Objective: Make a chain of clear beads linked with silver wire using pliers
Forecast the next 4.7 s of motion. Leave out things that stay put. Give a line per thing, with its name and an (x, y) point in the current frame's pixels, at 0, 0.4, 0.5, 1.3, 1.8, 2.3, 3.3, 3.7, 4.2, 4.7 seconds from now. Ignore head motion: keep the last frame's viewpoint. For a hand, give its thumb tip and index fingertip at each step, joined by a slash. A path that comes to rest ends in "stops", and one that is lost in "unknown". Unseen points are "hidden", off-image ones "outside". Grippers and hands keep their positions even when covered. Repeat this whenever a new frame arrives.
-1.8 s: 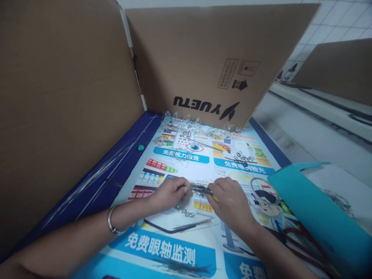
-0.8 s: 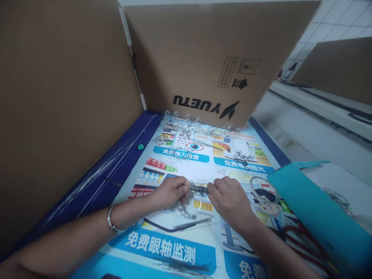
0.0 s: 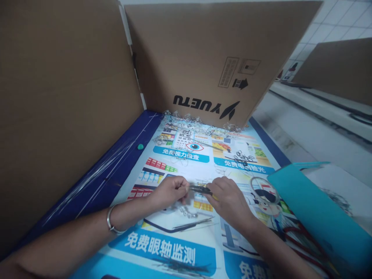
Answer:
clear bead chain with silver wire: (185, 210) (186, 207) (186, 207) (184, 210) (183, 210) (185, 203) (188, 204) (189, 204) (189, 204) (193, 209)
left hand: (189, 190)/(187, 193) (189, 190)/(187, 193) (189, 190)/(187, 193) (193, 191)/(189, 196) (192, 191)/(188, 194) (190, 183)/(185, 187) (191, 182)/(187, 188) (193, 188)/(191, 184) (191, 196)/(192, 188) (193, 185)/(193, 188)
right hand: (207, 192)/(208, 191) (211, 189)/(210, 191) (211, 189)/(210, 191) (210, 191)/(210, 191) (210, 190)/(211, 193) (213, 192)/(214, 193) (213, 190)/(215, 192) (210, 193)/(211, 195) (210, 193)/(211, 196) (209, 196)/(209, 198)

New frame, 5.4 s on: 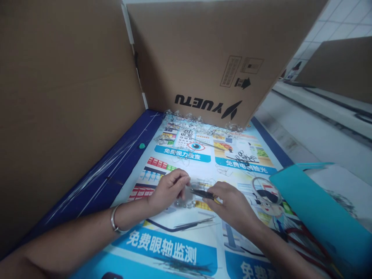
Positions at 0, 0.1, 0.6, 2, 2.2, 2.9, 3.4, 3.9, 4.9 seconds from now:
clear bead chain with silver wire: (186, 202) (186, 202) (186, 200) (186, 201) (187, 201) (188, 201) (187, 203) (189, 195) (195, 187)
left hand: (189, 177)/(188, 185) (189, 177)/(188, 185) (186, 175)/(187, 184) (187, 179)/(187, 185) (187, 179)/(187, 186) (187, 180)/(188, 186) (187, 180)/(188, 187) (187, 182)/(187, 187) (188, 185)/(189, 189)

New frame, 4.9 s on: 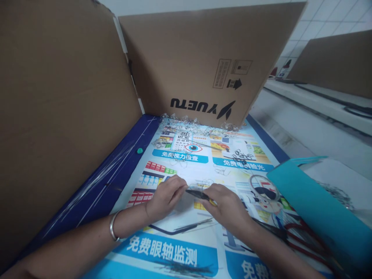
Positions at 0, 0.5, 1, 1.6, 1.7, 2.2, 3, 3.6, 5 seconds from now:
yellow-handled pliers: (203, 196) (204, 194) (203, 197) (223, 190) (222, 188) (209, 185) stops
clear bead chain with silver wire: (192, 188) (186, 198) (184, 201) (179, 205) (178, 206) (180, 208) (180, 211) stops
left hand: (185, 187)/(186, 191) (181, 183)/(181, 191) (183, 185)/(182, 194) (180, 173)/(179, 181) (180, 173)/(179, 182) (182, 174)/(180, 183) (186, 179)/(184, 186) (187, 182)/(187, 189) (184, 176)/(184, 183)
right hand: (202, 199)/(202, 198) (201, 198)/(204, 200) (200, 201)/(201, 201) (223, 191)/(227, 191) (222, 191)/(226, 190) (210, 186)/(214, 189) (209, 184)/(211, 186) (203, 188)/(208, 192) (205, 186)/(206, 186)

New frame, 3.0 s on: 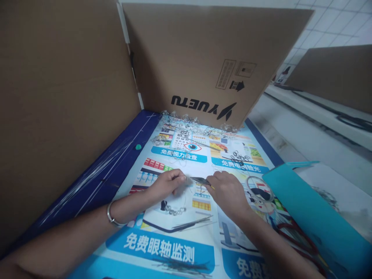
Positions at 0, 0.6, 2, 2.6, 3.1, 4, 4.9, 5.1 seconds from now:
yellow-handled pliers: (206, 182) (206, 185) (206, 184) (208, 183) (208, 183) (202, 189) (203, 191) (202, 192)
left hand: (186, 177)/(184, 185) (187, 180)/(186, 188) (184, 175)/(184, 181) (185, 175)/(183, 178) (187, 181)/(184, 186) (186, 179)/(185, 185) (188, 184)/(187, 192) (188, 186)/(187, 193)
right hand: (208, 184)/(210, 185) (202, 187)/(206, 191) (205, 185)/(205, 185) (203, 184)/(204, 184) (204, 185)/(205, 185) (201, 190)/(204, 190) (201, 193)/(201, 192) (201, 194)/(201, 193)

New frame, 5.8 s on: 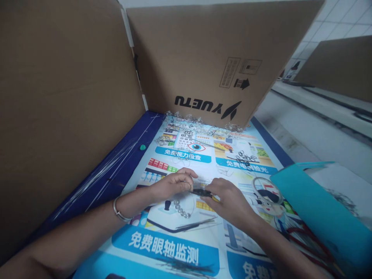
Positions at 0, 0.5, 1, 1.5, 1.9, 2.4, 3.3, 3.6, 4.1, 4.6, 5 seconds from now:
left hand: (191, 186)/(192, 194) (191, 186)/(193, 190) (190, 185)/(191, 188) (190, 185)/(189, 187) (191, 186)/(189, 189) (191, 187)/(188, 191) (188, 182)/(185, 185) (188, 182)/(186, 186) (189, 184)/(187, 188) (187, 187)/(183, 190) (184, 186)/(181, 189)
right hand: (205, 196)/(203, 193) (206, 195)/(209, 197) (206, 196)/(209, 196) (206, 195)/(208, 195) (205, 196)/(206, 196) (204, 197)/(206, 198) (204, 196)/(207, 196) (203, 196)/(206, 197) (203, 197)/(205, 199) (201, 199)/(201, 200) (202, 199)/(204, 199)

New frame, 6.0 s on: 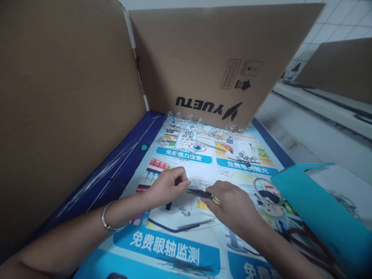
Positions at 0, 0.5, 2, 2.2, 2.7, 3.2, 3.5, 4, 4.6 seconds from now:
clear bead chain with silver wire: (184, 210) (183, 211) (183, 211) (182, 211) (183, 212) (181, 213) (181, 212) (187, 191) (187, 189)
left hand: (187, 182)/(183, 186) (187, 184)/(183, 188) (188, 184)/(185, 188) (188, 184)/(185, 188) (187, 184)/(183, 188) (186, 183)/(183, 188) (185, 183)/(182, 187) (186, 175)/(182, 177) (187, 176)/(182, 178)

